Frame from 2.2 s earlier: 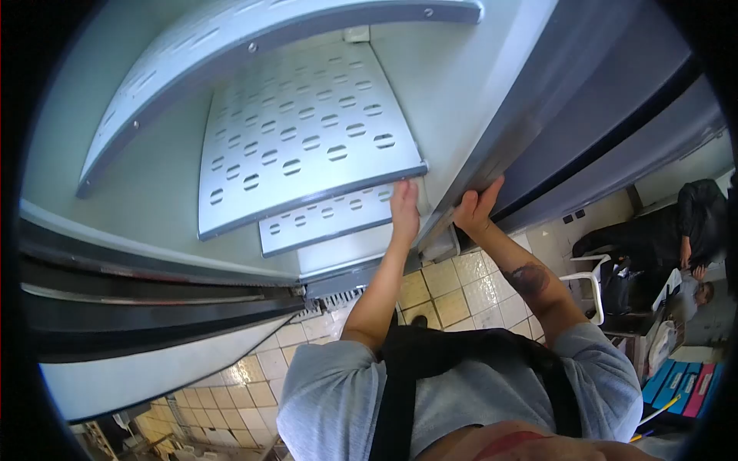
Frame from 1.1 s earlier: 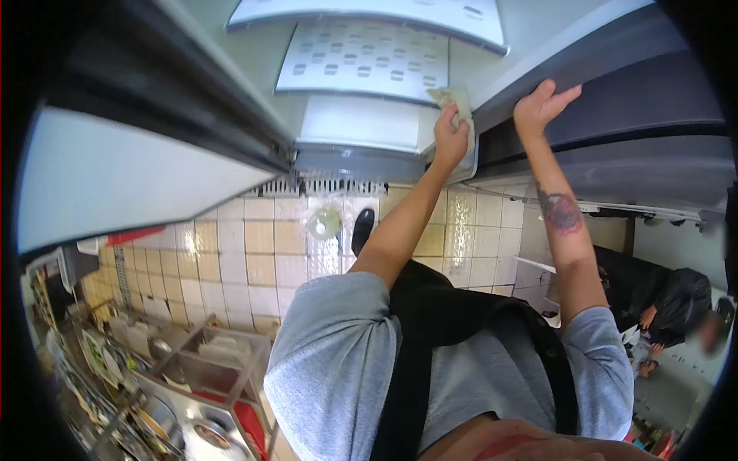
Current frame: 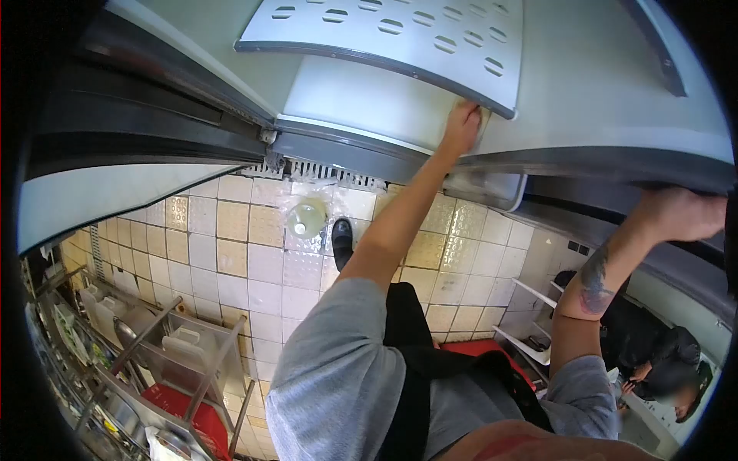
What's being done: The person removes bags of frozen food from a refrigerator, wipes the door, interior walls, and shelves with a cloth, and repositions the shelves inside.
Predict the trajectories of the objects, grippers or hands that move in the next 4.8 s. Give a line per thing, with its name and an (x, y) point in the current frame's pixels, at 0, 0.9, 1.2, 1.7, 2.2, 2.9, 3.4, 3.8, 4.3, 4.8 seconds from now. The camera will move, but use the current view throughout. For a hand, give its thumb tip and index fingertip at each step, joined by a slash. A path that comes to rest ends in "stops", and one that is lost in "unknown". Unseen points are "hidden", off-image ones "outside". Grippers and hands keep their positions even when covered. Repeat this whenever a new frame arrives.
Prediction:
off-white cleaning cloth: (479, 118) (429, 88) (309, 78) (304, 88) (294, 92) (398, 8) (333, 17) (297, 77) (294, 114) (290, 176)
left hand: (476, 113)/(481, 107) (430, 112)/(426, 97) (331, 96)/(316, 84) (311, 227)/(299, 213) (306, 107)/(292, 99) (315, 99)/(299, 96) (304, 104)/(295, 99) (303, 116)/(295, 109) (319, 210)/(313, 205) (261, 181)/(280, 164)

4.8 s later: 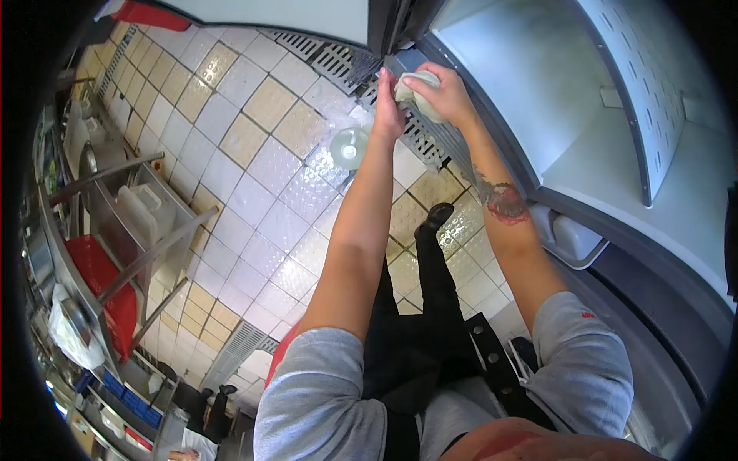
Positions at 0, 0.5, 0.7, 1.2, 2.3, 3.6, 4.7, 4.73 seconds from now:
off-white cleaning cloth: (420, 91) (405, 91) (398, 85) (387, 80) (551, 96) (563, 49) (467, 27) (465, 28)
left hand: (380, 72)/(402, 73) (433, 116)/(433, 105) (428, 113)/(425, 103) (415, 96)/(399, 95) (502, 123)/(507, 116) (488, 59)/(478, 40) (454, 99)/(461, 74) (444, 115)/(450, 91)
right hand: (406, 80)/(415, 78) (396, 98)/(386, 59) (385, 84)/(376, 74) (375, 60)/(377, 71) (596, 91)/(596, 92) (564, 38)/(582, 61) (459, 28)/(469, 17) (457, 30)/(466, 19)

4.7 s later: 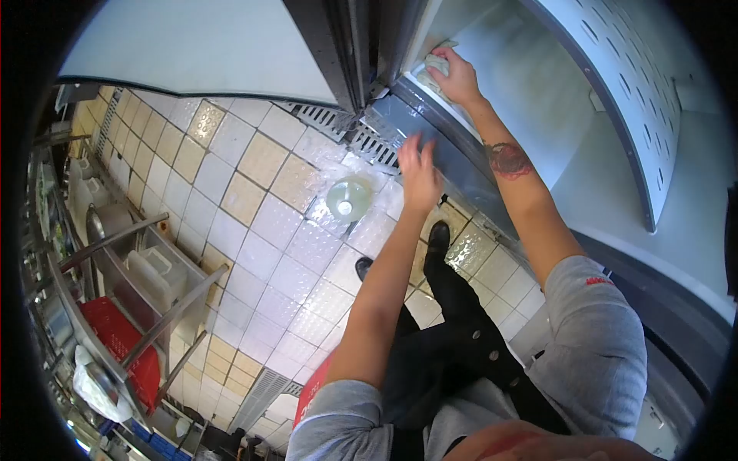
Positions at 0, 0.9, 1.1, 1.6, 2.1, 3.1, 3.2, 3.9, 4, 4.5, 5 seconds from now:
off-white cleaning cloth: (437, 65) (419, 75) (409, 99) (364, 202) (386, 253) (153, 105) (137, 122) (342, 141) (462, 329) hidden (613, 42)
left hand: (429, 168)/(430, 142) (345, 296)/(341, 286) (400, 227)/(386, 214) (354, 178)/(360, 163) (501, 394)/(489, 232) (184, 117)/(164, 121) (161, 148)/(145, 127) (213, 222)/(171, 191) (292, 206)/(236, 119) unknown
right hand: (429, 68)/(436, 53) (423, 82)/(434, 63) (410, 112)/(420, 83) (369, 275)/(406, 196) (232, 260)/(350, 109) (124, 11)/(152, 44) (115, 21)/(136, 62) unknown

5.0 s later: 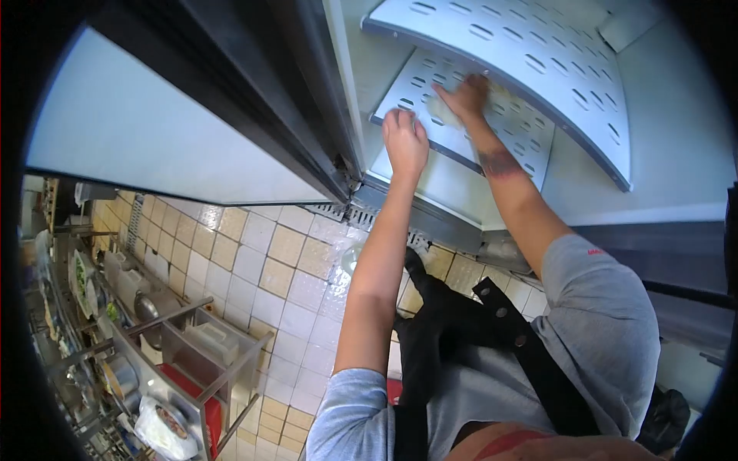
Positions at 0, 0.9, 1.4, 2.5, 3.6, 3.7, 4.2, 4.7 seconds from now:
off-white cleaning cloth: (461, 106) (436, 35) (379, 73) (395, 84) outside outside outside (390, 7)
left hand: (419, 124)/(410, 112) (421, 113)/(398, 95) (417, 114)/(397, 92) (419, 128)/(400, 96) (454, 33)/outside (457, 19)/outside (458, 14)/outside (445, 71)/outside
right hand: (433, 88)/(471, 76) (455, 30)/(463, 28) (393, 45)/(386, 40) (403, 64)/(410, 60) unknown

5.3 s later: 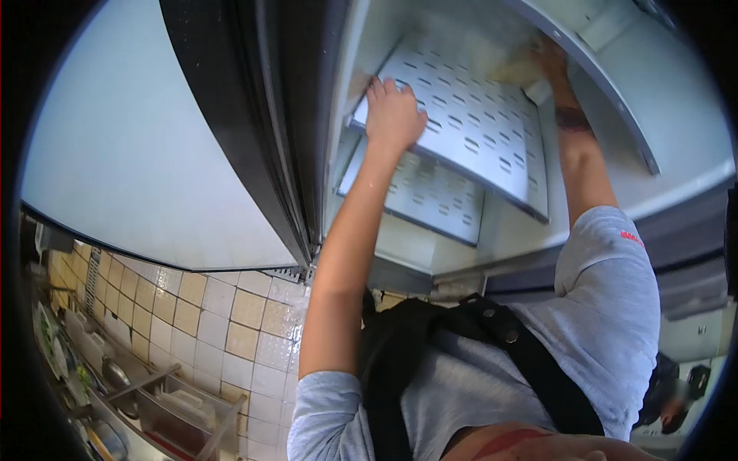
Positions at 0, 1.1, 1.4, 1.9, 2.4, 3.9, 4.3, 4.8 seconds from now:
off-white cleaning cloth: (521, 67) (500, 11) (534, 63) (537, 84) (536, 95) (581, 54) outside (570, 30)
left hand: (424, 110)/(407, 86) (414, 108)/(401, 94) (414, 109)/(402, 96) (411, 107)/(399, 93) (412, 106)/(404, 93) outside outside outside
right hand: (536, 55)/(549, 44) (500, 8)/outside (551, 41)/(557, 39) (543, 69)/(543, 59) (560, 107)/(564, 108) (593, 41)/(604, 53) outside (558, 21)/(553, 14)

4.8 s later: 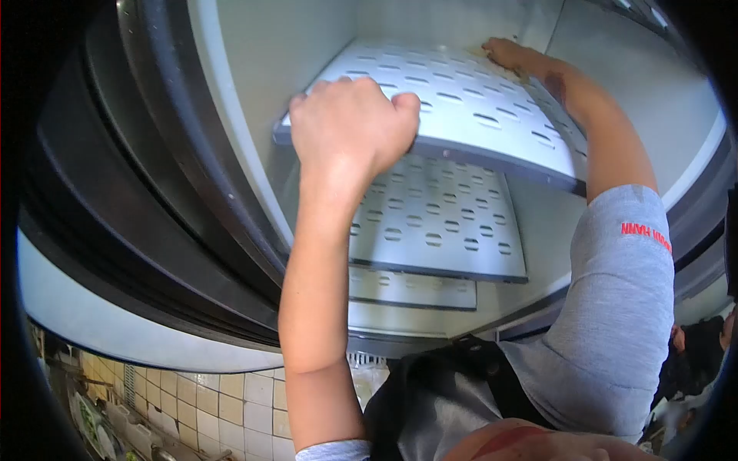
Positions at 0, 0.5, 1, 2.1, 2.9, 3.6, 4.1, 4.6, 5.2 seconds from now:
off-white cleaning cloth: (503, 60) (551, 68) (519, 64) (556, 82) (566, 123) (576, 101) (594, 169) (571, 146) (545, 124)
left hand: (394, 98)/(366, 108) (383, 109)/(362, 117) (380, 106)/(361, 114) (373, 110)/(363, 108) (368, 111)/(360, 105) stops
right hand: (487, 56)/(481, 49) (528, 53)/(519, 48) (507, 52)/(502, 47) (541, 64)/(538, 62) (564, 116)/(548, 105) (585, 65)/(575, 64) (592, 166)/(592, 157) unknown

